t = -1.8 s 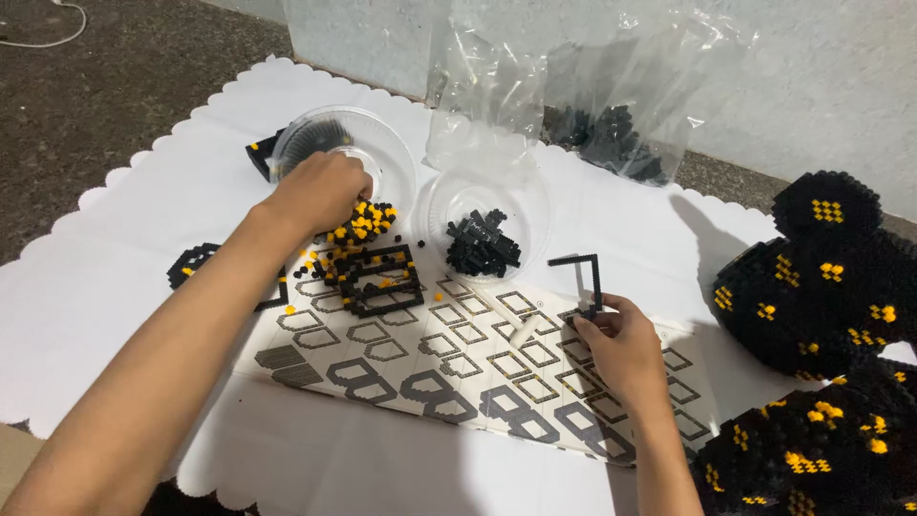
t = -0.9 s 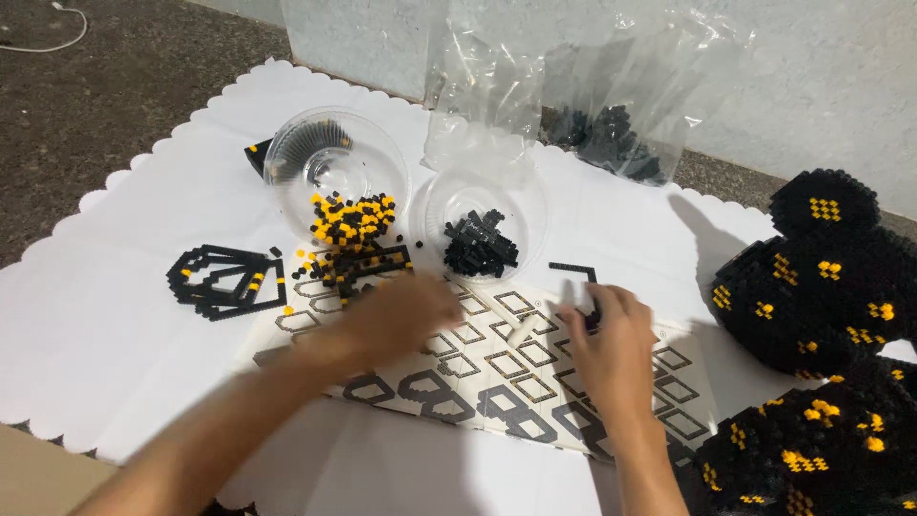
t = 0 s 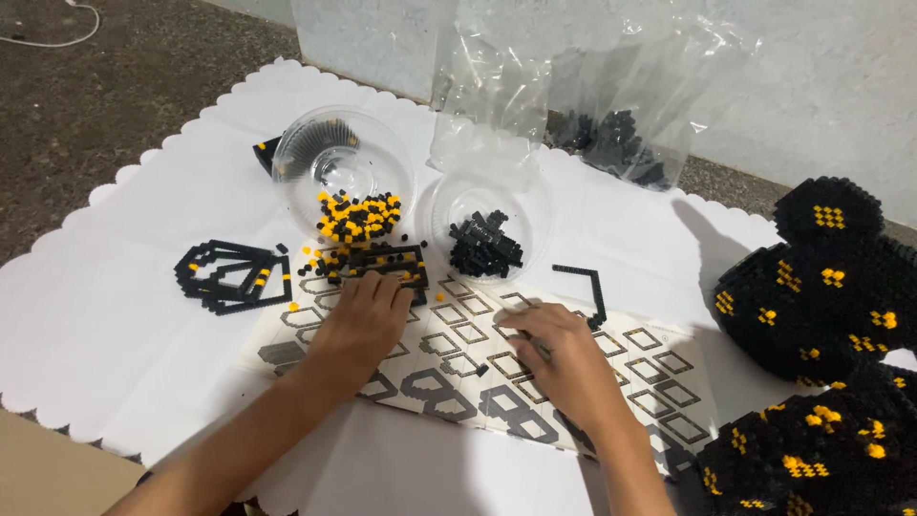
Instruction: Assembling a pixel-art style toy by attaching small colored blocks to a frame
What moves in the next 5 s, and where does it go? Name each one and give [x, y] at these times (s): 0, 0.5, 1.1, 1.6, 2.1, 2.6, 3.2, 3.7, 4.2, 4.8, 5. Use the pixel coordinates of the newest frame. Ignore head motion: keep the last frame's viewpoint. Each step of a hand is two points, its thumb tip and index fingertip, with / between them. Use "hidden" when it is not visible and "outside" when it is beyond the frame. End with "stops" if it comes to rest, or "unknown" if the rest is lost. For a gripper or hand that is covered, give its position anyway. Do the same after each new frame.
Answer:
bunch of black and yellow block frames: [384, 271] [437, 311] [447, 311] [428, 304] [429, 309] [430, 312] [449, 339] [452, 339] [455, 353] [455, 361] [454, 361]
handful of small yellow and black blocks: [332, 264] [332, 264] [332, 264] [332, 264] [332, 264] [332, 264] [354, 255] [380, 250] [352, 169] [317, 156] hidden
left hand: [373, 307]/[396, 304] [417, 365]/[439, 339] [423, 353]/[446, 347] [458, 374]/[467, 375] [324, 241]/[335, 230] [317, 225]/[350, 196] [388, 290]/[346, 244] [413, 263]/[395, 255] [366, 151]/[345, 179] [343, 147]/[319, 162] [359, 229]/[360, 225]
right hand: [508, 342]/[497, 323] [504, 333]/[495, 302] [484, 337]/[479, 302] [497, 337]/[475, 307] [489, 323]/[483, 296] [439, 363]/[436, 328] [453, 351]/[456, 332] [460, 352]/[462, 340] [458, 359]/[462, 347] [461, 353]/[463, 337] [461, 349]/[463, 337]

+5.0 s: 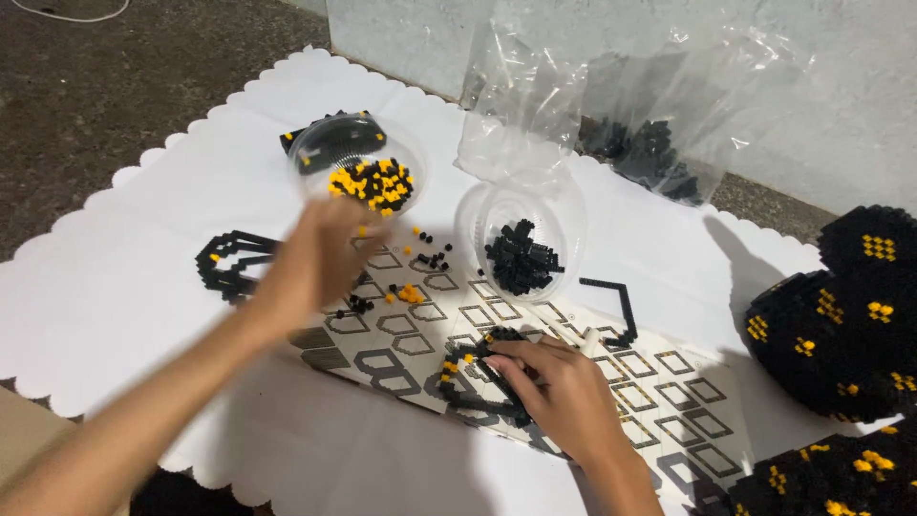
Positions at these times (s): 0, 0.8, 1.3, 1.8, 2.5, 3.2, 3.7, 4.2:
bunch of black and yellow block frames: [483, 376] [489, 376] [498, 375] [511, 377] [502, 376] [509, 386] stops
left hand: [392, 234]/[392, 229] [392, 270]/[379, 267] [402, 156]/[368, 143] [444, 254]/[440, 251] [484, 245]/[470, 239] [473, 222]/[447, 245] [438, 90]/[379, 144] [429, 105]/[387, 130]
right hand: [492, 364]/[494, 350] [500, 365]/[499, 350] [509, 358]/[502, 349] [577, 315]/[574, 306] [511, 360]/[534, 351] [514, 361]/[545, 365] stops

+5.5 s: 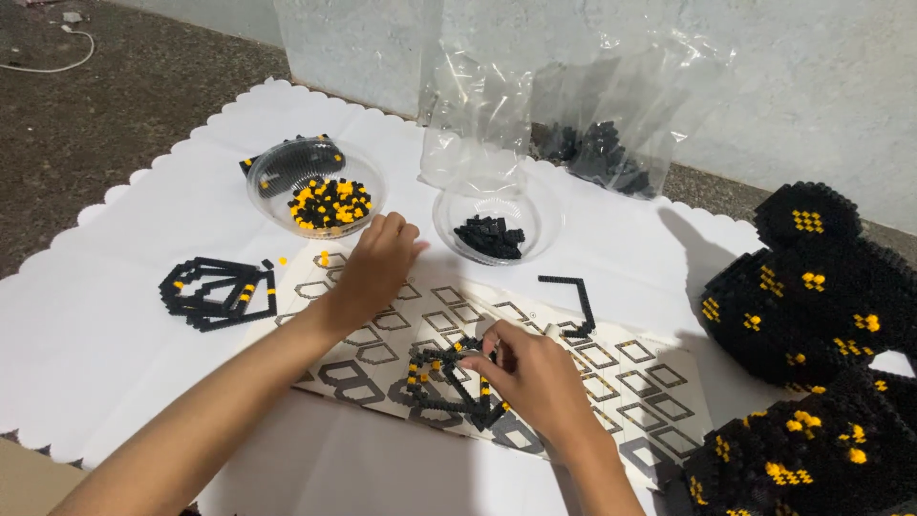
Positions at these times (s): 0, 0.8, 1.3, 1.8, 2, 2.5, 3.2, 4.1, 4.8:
bunch of black and yellow block frames: [454, 383] [456, 406] [456, 407] [457, 401] [456, 397] [455, 391] [456, 391] [457, 392] [469, 388]
left hand: [428, 243]/[408, 245] [398, 234]/[409, 240] [406, 158]/[389, 190] [325, 144]/[301, 145] [327, 131]/[273, 164] [294, 342]/[301, 343] [328, 310]/[331, 322] [319, 180]/[330, 165] [274, 255]/[293, 257]
right hand: [461, 362]/[491, 355] [449, 400]/[448, 354] [448, 389]/[444, 364] [444, 385]/[445, 348] [448, 379]/[450, 340] [447, 377]/[446, 338] [447, 379]/[448, 342] [450, 379]/[450, 343] [533, 313]/[536, 294]

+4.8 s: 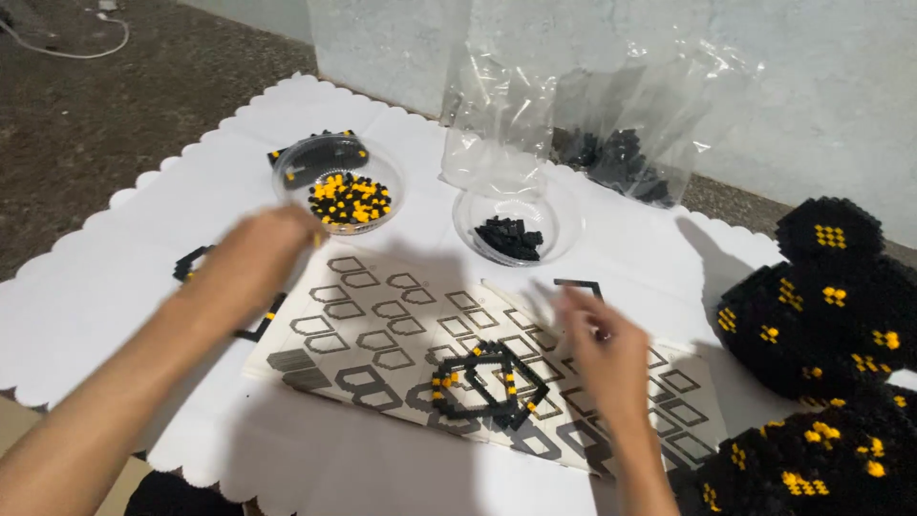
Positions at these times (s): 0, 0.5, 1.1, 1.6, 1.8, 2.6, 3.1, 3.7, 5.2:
black L-shaped block frame: [596, 291] [602, 301] [603, 271] [564, 283] [567, 279] [561, 273] [559, 268] stops
left hand: [302, 245]/[319, 248] [480, 406]/[497, 343] [504, 395]/[522, 327] [519, 341]/[525, 324] [518, 339]/[520, 327] [517, 328]/[520, 334] [512, 317]/[514, 324] [514, 322]/[517, 330] [500, 315]/[505, 317]
right hand: [554, 313]/[556, 295] [595, 322]/[620, 308] [606, 302]/[605, 286] [563, 323]/[553, 305] [563, 321]/[556, 300] [535, 328]/[539, 305] [551, 312]/[534, 300] [555, 314]/[537, 304] [549, 310]/[534, 306]

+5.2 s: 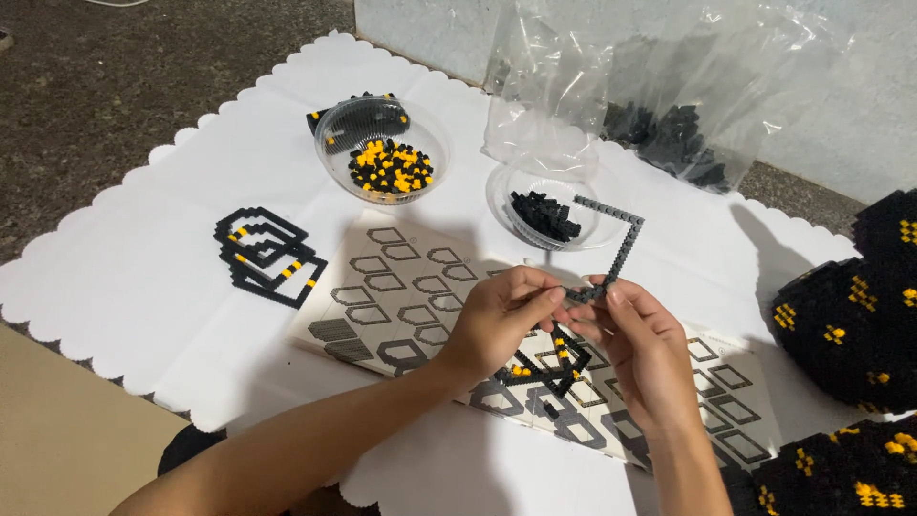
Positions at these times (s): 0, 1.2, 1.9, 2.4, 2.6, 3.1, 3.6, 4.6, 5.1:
black L-shaped block frame: [625, 248] [633, 248] [635, 248] [635, 245] [632, 242] [718, 240] [687, 242] [674, 262] [679, 261]
left hand: [558, 297]/[562, 300] [561, 294]/[571, 297] [561, 298]/[571, 298] [560, 296]/[572, 295] [563, 298]/[575, 297] [522, 254]/[527, 243] [522, 275]/[518, 270] [527, 292]/[522, 285] [463, 237]/[433, 232]
right hand: [609, 294]/[590, 289] [593, 311]/[593, 273] [595, 310]/[594, 280] [586, 317]/[587, 280] [591, 312]/[588, 285] [662, 289]/[657, 276] [645, 292]/[641, 281] [628, 294]/[627, 295] [630, 289]/[628, 294]

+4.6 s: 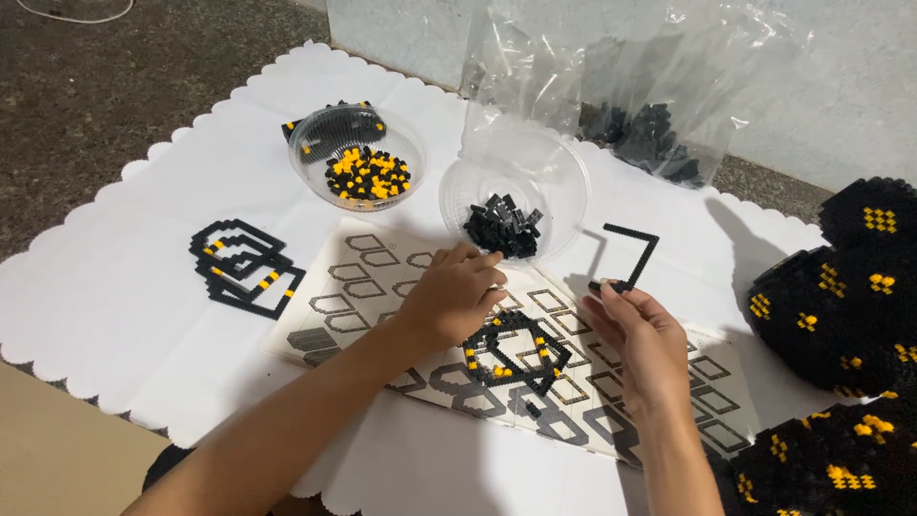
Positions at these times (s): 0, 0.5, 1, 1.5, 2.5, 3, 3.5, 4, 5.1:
clear bowl of yellow and black blocks: [355, 159] [355, 159] [373, 173] [374, 164] stops
black L-shaped block frame: [645, 257] [648, 256] [645, 254] [645, 254] [636, 236] [643, 225] [629, 228] [605, 235] [596, 235]
left hand: [506, 292]/[501, 285] [438, 240]/[410, 237] [448, 269]/[414, 248] [406, 247]/[397, 237] [426, 241]/[424, 256] [417, 248]/[426, 244] [486, 241]/[492, 230] [524, 269]/[531, 250] [530, 278]/[535, 261]
right hand: [601, 290]/[601, 291] [603, 285]/[602, 290] [602, 285]/[603, 288] [603, 284]/[603, 288] [600, 287]/[598, 280] [604, 286]/[599, 268] [592, 293]/[589, 274] [568, 302]/[567, 284] [560, 299]/[559, 283]

